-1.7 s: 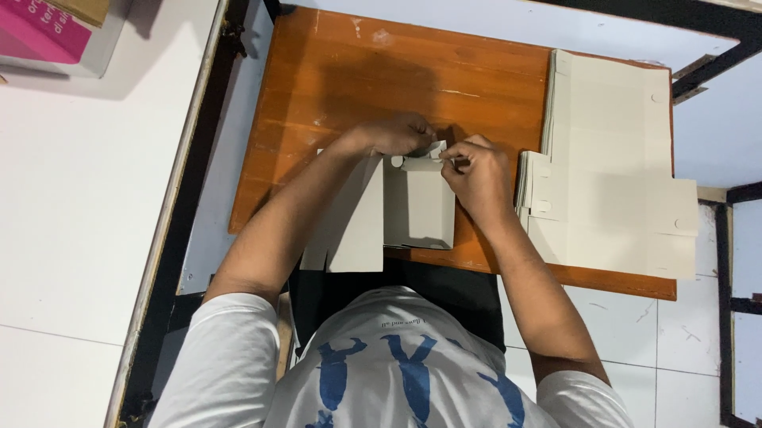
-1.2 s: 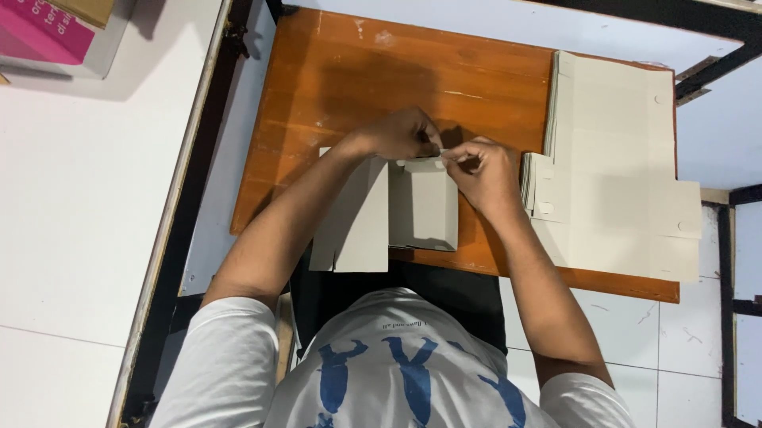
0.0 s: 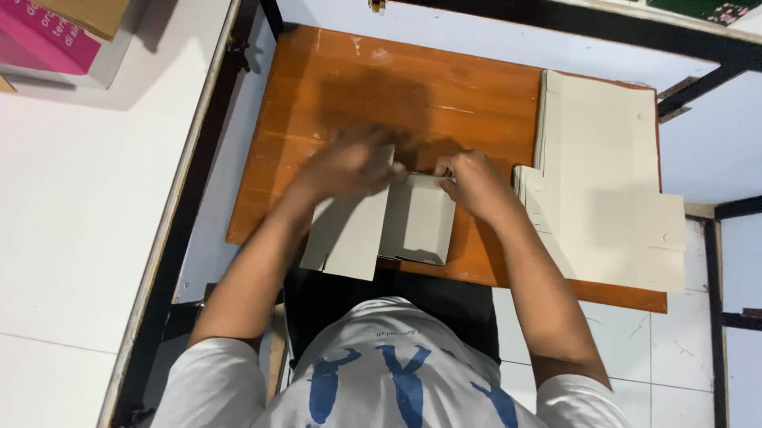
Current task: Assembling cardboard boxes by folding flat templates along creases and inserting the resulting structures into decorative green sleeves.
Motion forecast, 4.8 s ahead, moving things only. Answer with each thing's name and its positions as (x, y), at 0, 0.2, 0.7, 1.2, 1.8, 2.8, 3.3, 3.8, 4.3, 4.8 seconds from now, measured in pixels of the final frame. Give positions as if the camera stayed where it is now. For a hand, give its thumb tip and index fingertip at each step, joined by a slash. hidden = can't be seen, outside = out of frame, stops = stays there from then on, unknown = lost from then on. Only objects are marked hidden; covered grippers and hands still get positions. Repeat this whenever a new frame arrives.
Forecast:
green printed cardboard box: (385, 218) (383, 219) (374, 206) (366, 218) (364, 201) (387, 195) (395, 199) (394, 193) stops
left hand: (396, 174)/(398, 154) (359, 176)/(355, 149) (329, 160)/(330, 151) (326, 148)/(325, 139) (314, 172)/(301, 135) (402, 229)/(386, 227) (410, 246)/(406, 232) (407, 253)/(411, 250) (409, 266)/(431, 266) (393, 260)/(393, 249)
right hand: (444, 180)/(437, 175) (437, 179)/(431, 170) (395, 284)/(388, 243) (389, 262)/(388, 261) (366, 294)/(367, 251) (386, 249)/(394, 251) (406, 252)/(410, 253) (418, 245)/(417, 246) (421, 242)/(427, 258) (395, 257)/(398, 256)

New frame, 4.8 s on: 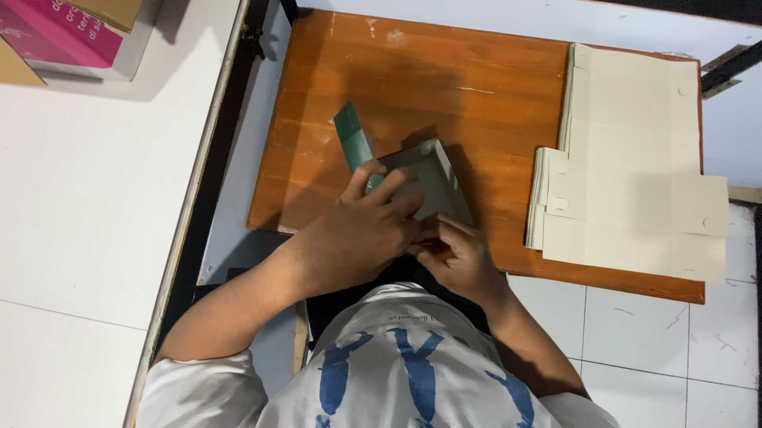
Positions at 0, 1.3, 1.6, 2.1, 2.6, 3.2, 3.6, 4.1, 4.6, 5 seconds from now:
green printed cardboard box: (405, 181) (415, 165) (424, 166) (416, 177) (423, 158) (409, 164) (411, 163) (405, 157) (394, 141) (394, 148)
left hand: (407, 247)/(408, 236) (365, 139)/(354, 114) (404, 141)/(394, 77) (464, 148)/(494, 132) (468, 176)/(455, 174) (456, 152)/(462, 154) (473, 156)/(474, 151) (466, 151)/(471, 140) (440, 119)/(433, 160) (436, 107)/(433, 157)
right hand: (410, 244)/(414, 244) (463, 147)/(468, 152) (464, 155)/(477, 168) (458, 164)/(474, 171) (469, 171)/(480, 163) (492, 139)/(506, 121) (486, 140)/(490, 134) (475, 147)/(482, 141) (471, 143)/(468, 126) (461, 142)/(463, 138)

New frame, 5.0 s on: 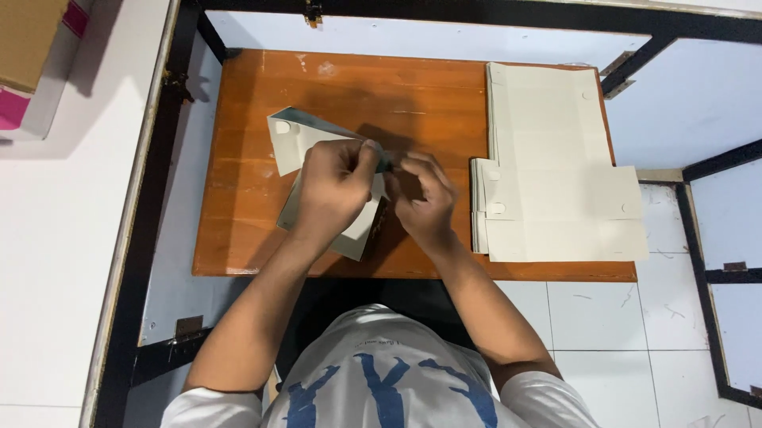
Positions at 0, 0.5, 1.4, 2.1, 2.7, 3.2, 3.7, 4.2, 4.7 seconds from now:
green printed cardboard box: (330, 181) (342, 198) (342, 171) (346, 170) (347, 170) (352, 170) (355, 183) (363, 181) (368, 212)
left hand: (363, 139)/(367, 186) (378, 147)/(364, 185) (374, 183)/(377, 183) (373, 189)/(376, 184) (377, 195)/(376, 193) (381, 195)/(382, 193) (380, 207)/(397, 194) (314, 167)/(313, 154) (310, 209)/(333, 174)
right hand: (395, 168)/(395, 164) (407, 171)/(414, 171) (381, 193)/(386, 191) (390, 196)/(391, 198) (391, 201)/(394, 204) (390, 202)/(394, 204) (391, 204)/(420, 172) (411, 184)/(421, 150) (419, 210)/(415, 177)

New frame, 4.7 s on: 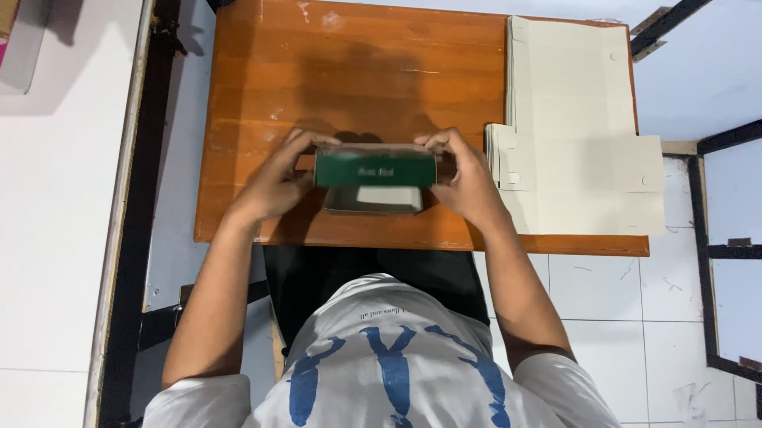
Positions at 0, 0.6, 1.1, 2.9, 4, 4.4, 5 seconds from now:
green printed cardboard box: (375, 178) (376, 185) (378, 185) outside hidden hidden hidden
left hand: (313, 175)/(338, 136) (321, 218)/(338, 170) (339, 229)/(344, 191) (281, 173)/(278, 166) (288, 176)/(279, 168) (293, 171)/(283, 164) (296, 176)/(283, 151)
right hand: (429, 177)/(427, 141) (395, 228)/(397, 170) (399, 216)/(393, 189) outside unknown

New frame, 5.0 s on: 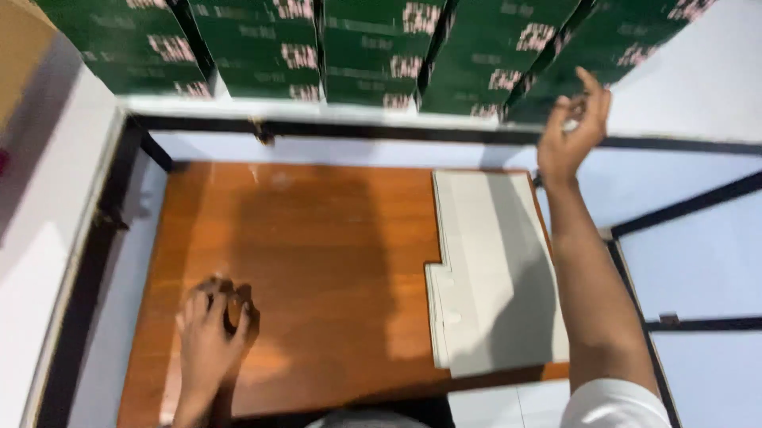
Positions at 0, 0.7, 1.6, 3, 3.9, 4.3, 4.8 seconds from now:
left hand: (246, 314)/(233, 289) (245, 310)/(233, 289) (230, 307)/(233, 306) (237, 308)/(231, 295) (231, 305)/(232, 301) (235, 302)/(234, 292) (225, 294)/(230, 293)
right hand: (571, 90)/(583, 64) (429, 190)/(443, 156) (447, 119)/(478, 89) (395, 40)/outside (361, 134)/(389, 69) (354, 165)/(374, 110) (245, 16)/outside

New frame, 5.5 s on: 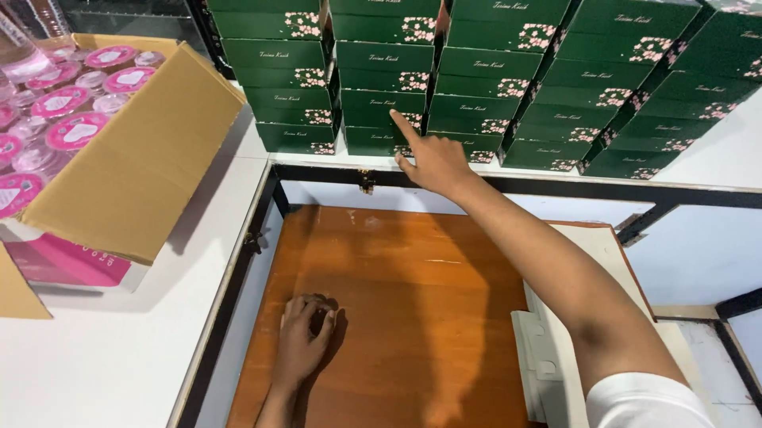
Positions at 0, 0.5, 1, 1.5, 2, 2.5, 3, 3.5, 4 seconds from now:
flat cardboard box template: (560, 333) (560, 333) (560, 333) (560, 333) (560, 333) (560, 333) (625, 354) (426, 329) (424, 303)
left hand: (333, 311)/(334, 313) (331, 309)/(334, 310) (324, 310)/(327, 318) (321, 315)/(326, 318) (321, 316)/(325, 318) (333, 296)/(336, 298) (498, 383)/(503, 376) (404, 414)/(393, 386) (374, 345)/(362, 315)
right hand: (396, 156)/(393, 111) (367, 178)/(361, 142) (320, 167)/(300, 128) (299, 125)/(283, 75) (326, 178)/(310, 107) outside/(591, 372) (641, 381)/(634, 378) (414, 413)/(412, 409) (420, 352)/(424, 307)

